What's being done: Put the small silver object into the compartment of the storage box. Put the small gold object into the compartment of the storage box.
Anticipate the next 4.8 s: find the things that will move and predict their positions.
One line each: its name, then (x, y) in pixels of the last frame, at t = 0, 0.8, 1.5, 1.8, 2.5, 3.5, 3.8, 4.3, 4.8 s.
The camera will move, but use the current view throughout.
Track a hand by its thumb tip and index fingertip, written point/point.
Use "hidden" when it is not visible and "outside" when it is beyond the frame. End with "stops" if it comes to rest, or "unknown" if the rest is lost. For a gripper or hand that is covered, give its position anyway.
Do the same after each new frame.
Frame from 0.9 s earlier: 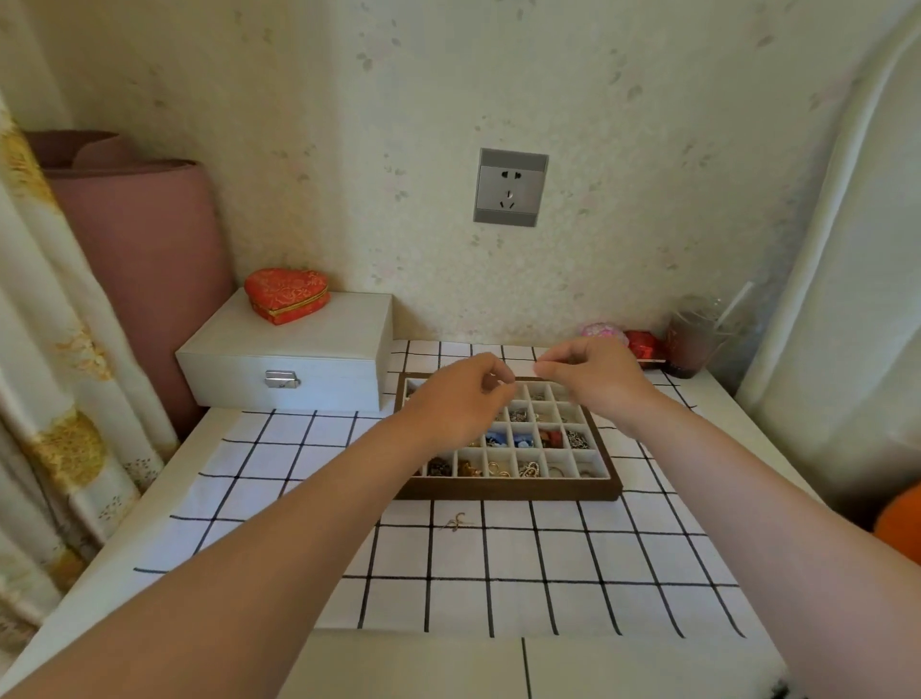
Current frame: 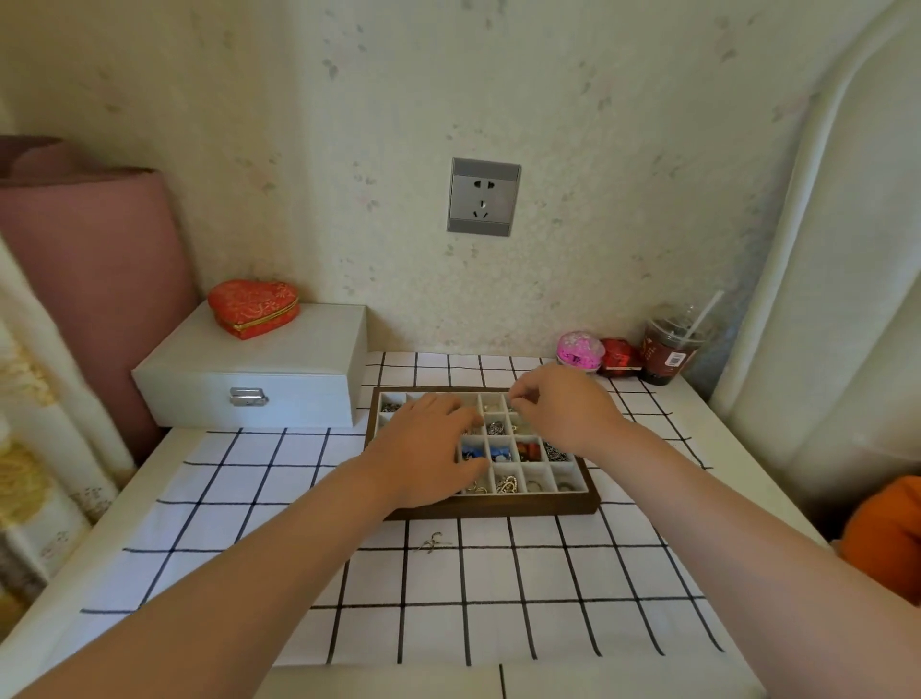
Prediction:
small silver hook earring: (436, 536) (433, 543) (460, 426) (509, 392) (535, 400) hidden hidden hidden hidden
small gold hook earring: (430, 545) (430, 545) (430, 545) (430, 545) (430, 545) (415, 546) (427, 536) (458, 446) (548, 391)
left hand: (494, 457)/(488, 419) (439, 535)/(454, 526) (459, 428)/(461, 420) (503, 394)/(504, 385) (536, 458)/(517, 401) (409, 550)/(419, 538) (427, 529)/(433, 532) (458, 441)/(458, 456) (501, 389)/(511, 383)
right hand: (513, 397)/(505, 405) (433, 532)/(428, 540) (459, 421)/(458, 420) (520, 385)/(519, 388) (540, 394)/(537, 400) (419, 552)/(410, 539) (427, 538)/(426, 538) (457, 453)/(459, 447) (551, 382)/(548, 387)

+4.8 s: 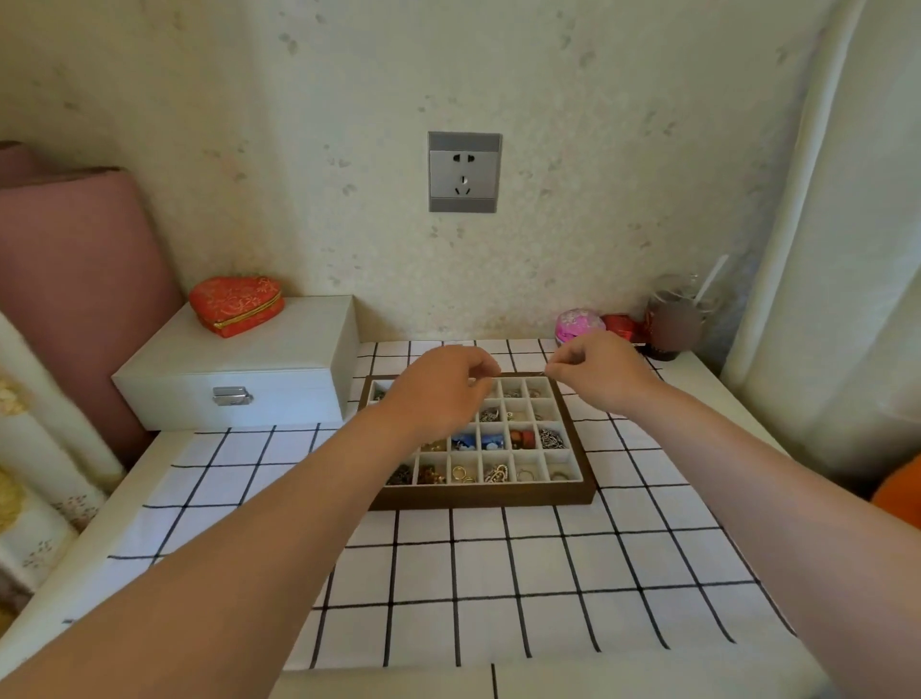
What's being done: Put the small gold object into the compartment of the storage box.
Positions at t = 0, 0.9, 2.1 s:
left hand: (490, 373)/(502, 367) (519, 402)/(516, 368) (518, 414)/(503, 367)
right hand: (546, 364)/(543, 369) (552, 386)/(532, 383) (541, 397)/(525, 395)

